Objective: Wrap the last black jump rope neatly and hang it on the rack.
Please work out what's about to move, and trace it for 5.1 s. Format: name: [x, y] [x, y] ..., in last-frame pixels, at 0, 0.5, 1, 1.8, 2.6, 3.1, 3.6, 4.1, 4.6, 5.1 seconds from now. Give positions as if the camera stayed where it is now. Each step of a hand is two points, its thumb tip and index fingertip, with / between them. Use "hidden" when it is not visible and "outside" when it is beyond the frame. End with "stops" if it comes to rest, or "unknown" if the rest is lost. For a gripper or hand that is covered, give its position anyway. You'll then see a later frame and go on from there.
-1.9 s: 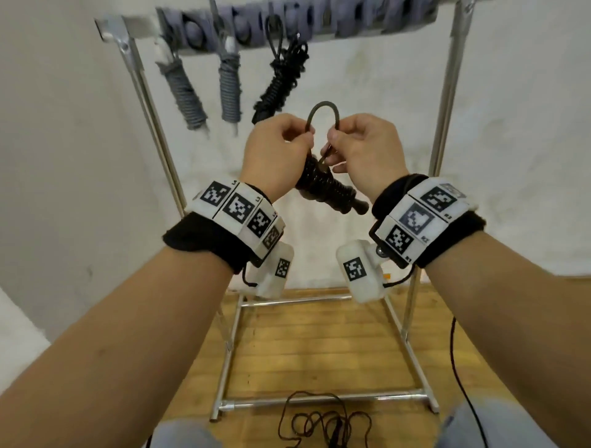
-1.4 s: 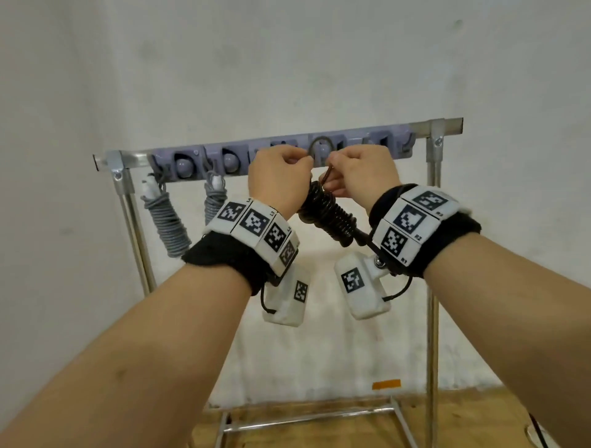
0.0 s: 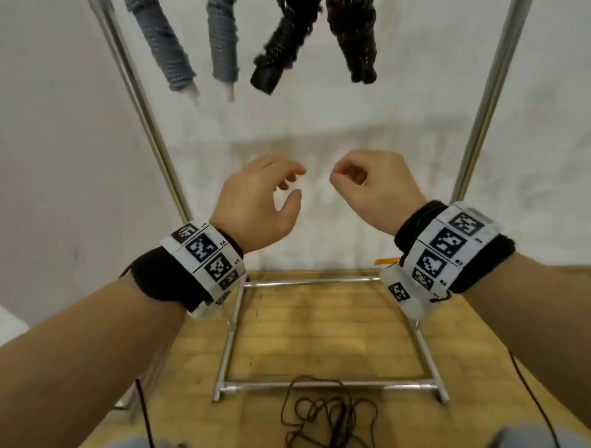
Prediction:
dark jump rope with black handles: [331, 417] [331, 417] [331, 429] [320, 404] [290, 400] [293, 420] [294, 378] [327, 354] [314, 377] [330, 346]
left hand: [298, 188]/[305, 171] [288, 390]/[284, 386] outside [300, 412]/[299, 409] outside outside [281, 335]/[283, 340] [301, 336]/[304, 337] [296, 287]/[298, 296] [312, 360]/[315, 353]
right hand: [333, 172]/[331, 181] [312, 383]/[319, 390] outside/[339, 440] [362, 438]/[373, 431] [276, 400]/[273, 407] outside [281, 368]/[281, 374] [330, 275]/[328, 285] [309, 314]/[313, 327] [332, 284]/[330, 290]

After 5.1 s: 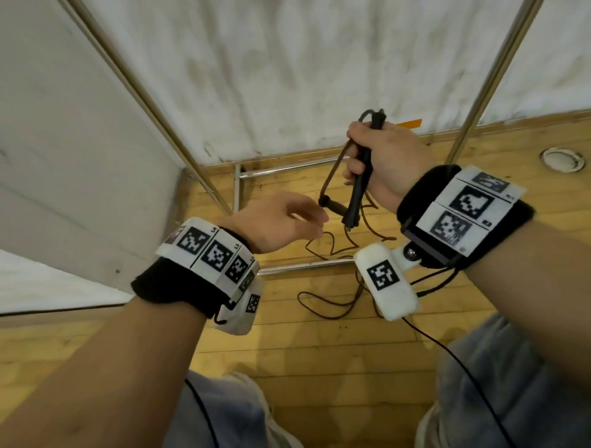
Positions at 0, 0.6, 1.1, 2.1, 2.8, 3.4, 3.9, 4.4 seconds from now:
dark jump rope with black handles: [351, 208] [354, 199] [365, 198] [320, 154] [323, 164] [291, 134] [254, 126] [261, 136]
left hand: [328, 228]/[332, 220] [341, 198]/[344, 209] [309, 158]/[318, 175] [302, 168]/[310, 172] [303, 185]/[313, 180] [291, 155]/[295, 164] [269, 140]/[267, 144] [269, 138]/[276, 137]
right hand: [349, 125]/[348, 132] [370, 98]/[368, 108] [394, 93]/[366, 118] [363, 94]/[366, 135] [343, 103]/[360, 142] [341, 107]/[338, 153] [324, 145]/[302, 177] [282, 193]/[291, 225]

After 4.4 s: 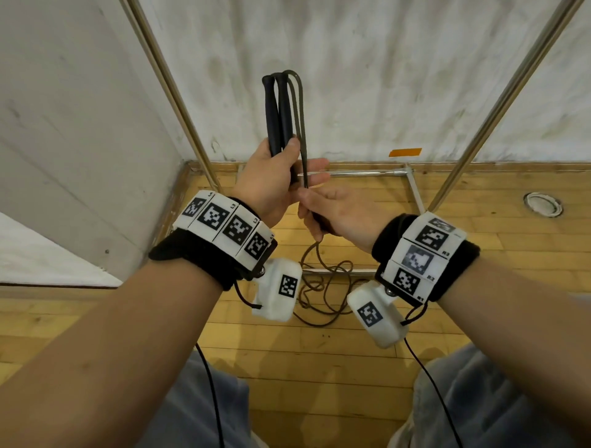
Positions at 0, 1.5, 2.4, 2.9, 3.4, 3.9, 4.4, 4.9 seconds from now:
dark jump rope with black handles: [286, 134] [263, 161] [353, 193] [316, 133] [305, 145] [310, 152] [326, 183] [316, 193]
left hand: [292, 138]/[298, 138] [257, 175]/[249, 167] [322, 217]/[339, 214] [320, 133]/[309, 123] [302, 152]/[289, 149] [307, 155]/[298, 163] [338, 207]/[316, 192] [290, 208]/[290, 196]
right hand: [297, 189]/[301, 221] [307, 208]/[315, 230] [360, 153]/[382, 180] [322, 176]/[324, 197] [310, 170]/[316, 202] [319, 177]/[331, 209] [327, 169]/[332, 207] [341, 164]/[355, 196]

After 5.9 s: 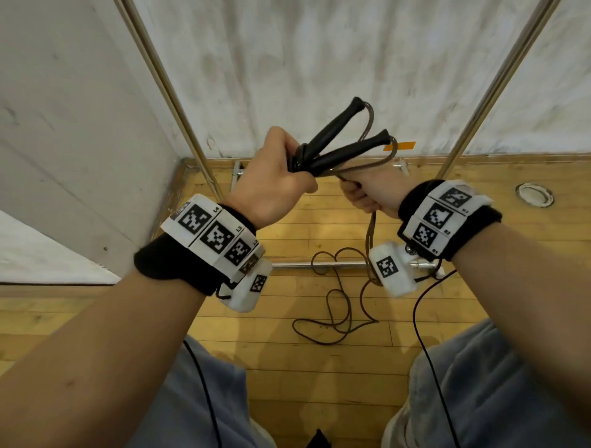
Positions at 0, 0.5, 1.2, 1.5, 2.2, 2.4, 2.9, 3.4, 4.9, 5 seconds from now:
dark jump rope with black handles: [323, 157] [303, 154] [319, 134] [288, 134] [295, 173] [313, 187] [336, 204] [343, 199] [302, 132] [290, 130]
left hand: [316, 180]/[297, 156] [308, 164]/[289, 153] [316, 136]/[305, 144] [288, 133]/[274, 134] [286, 174]/[277, 166] [300, 185]/[292, 188] [328, 211]/[317, 203] [331, 201]/[322, 202] [294, 123]/[289, 140] [286, 129]/[274, 136]
right hand: [330, 162]/[350, 190] [311, 180]/[330, 209] [319, 186]/[317, 201] [305, 177]/[305, 204] [326, 157]/[342, 188] [336, 158]/[335, 179] [341, 146]/[340, 174] [357, 137]/[376, 167] [295, 192]/[297, 212] [300, 185]/[296, 205]

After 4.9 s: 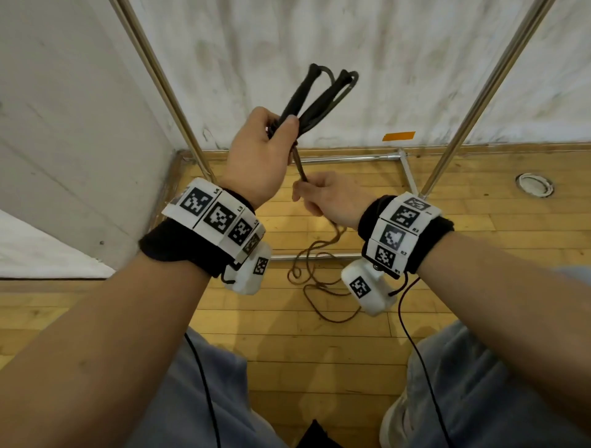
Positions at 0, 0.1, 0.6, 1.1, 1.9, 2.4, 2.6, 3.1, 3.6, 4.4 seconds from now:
dark jump rope with black handles: [298, 120] [286, 118] [286, 146] [268, 156] [334, 196] [342, 189] [335, 166] [315, 140] [309, 114] [291, 112]
left hand: [290, 111]/[285, 129] [282, 117]/[270, 125] [285, 151]/[267, 149] [262, 164]/[249, 156] [323, 206]/[317, 195] [335, 200]/[330, 196] [330, 181]/[329, 174] [322, 145]/[310, 154] [320, 120]/[307, 126] [301, 114]/[285, 117]
right hand: [292, 183]/[294, 204] [297, 175]/[293, 196] [303, 160]/[327, 187] [308, 173]/[324, 202] [341, 130]/[340, 160] [353, 133]/[365, 163] [342, 151]/[352, 169] [324, 158]/[334, 190] [322, 155]/[319, 173] [310, 163]/[309, 177]

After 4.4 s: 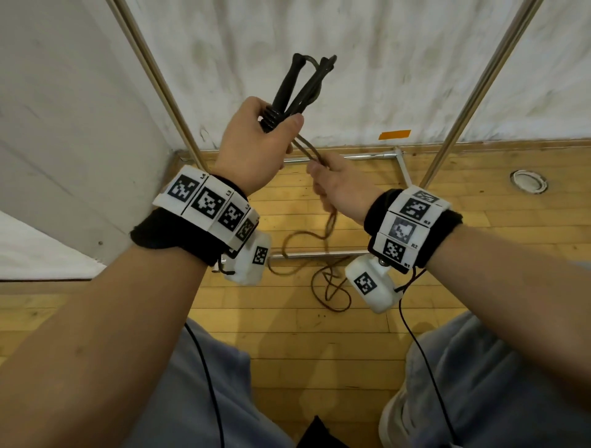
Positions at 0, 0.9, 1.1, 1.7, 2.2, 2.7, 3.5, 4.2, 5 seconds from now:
dark jump rope with black handles: [287, 110] [287, 151] [297, 159] [309, 171] [340, 189] [340, 146] [329, 120] [296, 106] [254, 109]
left hand: [297, 111]/[282, 114] [289, 161]/[284, 148] [298, 169]/[289, 155] [312, 185]/[293, 172] [342, 200]/[329, 196] [346, 153]/[327, 146] [332, 120]/[323, 141] [304, 106]/[292, 115] [262, 111]/[242, 108]
right hand: [307, 160]/[306, 173] [316, 148]/[329, 179] [312, 154]/[324, 187] [325, 151]/[335, 173] [340, 133]/[352, 160] [340, 151]/[346, 165] [347, 133]/[335, 131] [324, 149]/[322, 158] [309, 153]/[316, 179]

